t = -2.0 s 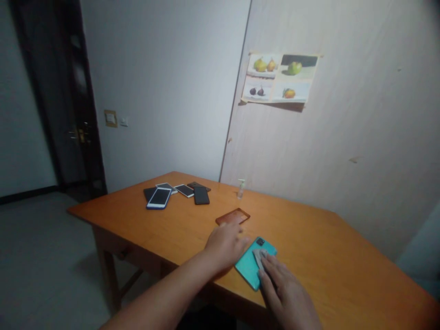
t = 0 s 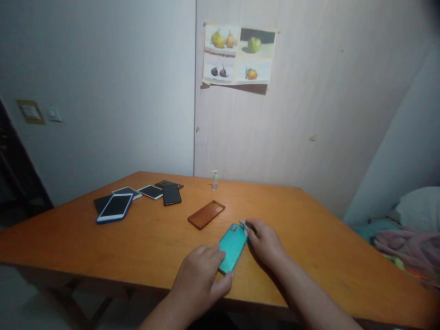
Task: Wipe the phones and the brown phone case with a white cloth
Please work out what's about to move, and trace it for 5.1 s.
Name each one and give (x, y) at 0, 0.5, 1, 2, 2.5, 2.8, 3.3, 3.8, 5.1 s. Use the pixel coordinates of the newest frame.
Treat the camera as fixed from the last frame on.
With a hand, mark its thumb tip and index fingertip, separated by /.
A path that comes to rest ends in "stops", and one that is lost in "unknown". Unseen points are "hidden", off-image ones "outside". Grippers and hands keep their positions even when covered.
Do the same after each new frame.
teal smartphone with black screen: (232, 247) (230, 248) (234, 249) (227, 241) (224, 241) (226, 240) (226, 237) (223, 242) (223, 240)
small white cloth: (244, 226) (242, 224) (242, 229) (216, 252) (221, 238) (212, 247) (217, 241) (222, 236) (229, 228)
left hand: (229, 274)/(229, 262) (207, 238)/(210, 237) (242, 283)/(227, 238) (217, 260)/(207, 230) (219, 261)/(207, 231) (217, 260)/(208, 232) (215, 260)/(206, 231) (218, 261)/(206, 230) (219, 260)/(207, 231)
right hand: (249, 229)/(244, 223) (246, 226)/(239, 226) (250, 229)/(244, 225) (225, 271)/(216, 252) (228, 252)/(224, 240) (220, 255)/(214, 244) (214, 247)/(208, 238) (225, 244)/(221, 234) (226, 240)/(223, 235)

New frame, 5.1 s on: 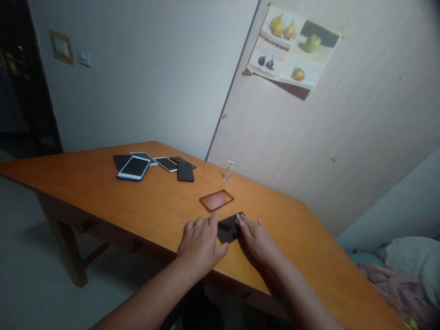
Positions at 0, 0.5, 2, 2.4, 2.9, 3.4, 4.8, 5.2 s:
teal smartphone with black screen: (232, 227) (231, 229) (231, 229) (232, 229) (235, 228) (236, 228) (253, 204) (253, 204)
brown phone case: (217, 200) (217, 200) (217, 200) (217, 200) (217, 200) (217, 200) (219, 206) (217, 219)
small white cloth: (239, 218) (237, 216) (229, 219) (230, 220) (230, 231) (250, 233) (252, 238) (252, 240)
left hand: (226, 244)/(219, 215) (225, 244)/(218, 214) (224, 243)/(218, 215) (223, 243)/(218, 215) (225, 245)/(220, 219) (223, 244)/(219, 219) (213, 216)/(205, 202) (213, 241)/(206, 213)
right hand: (236, 228)/(230, 223) (235, 219)/(231, 215) (230, 225)/(225, 218) (230, 228)/(225, 221) (235, 240)/(231, 230) (251, 243)/(247, 231) (256, 244)/(251, 246) (259, 246)/(253, 245)

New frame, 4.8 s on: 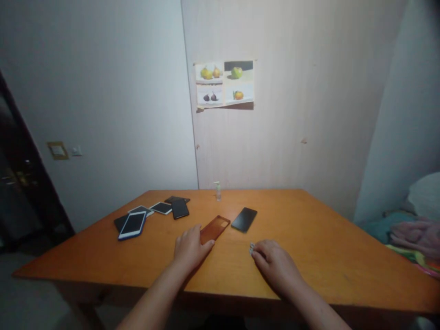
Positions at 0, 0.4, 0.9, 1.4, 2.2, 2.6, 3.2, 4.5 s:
brown phone case: (213, 230) (213, 244) (212, 240) (215, 237) (215, 239) (216, 241) (215, 247) (221, 241)
small white cloth: (252, 248) (253, 250) (224, 238) (225, 235) (226, 230) (231, 227) (213, 242) (213, 252)
left hand: (211, 242)/(202, 231) (215, 267)/(203, 242) (214, 258)/(206, 238) (216, 257)/(205, 234) (216, 258)/(206, 235) stops
right hand: (257, 253)/(254, 257) (260, 253)/(255, 255) (225, 236)/(225, 237) unknown

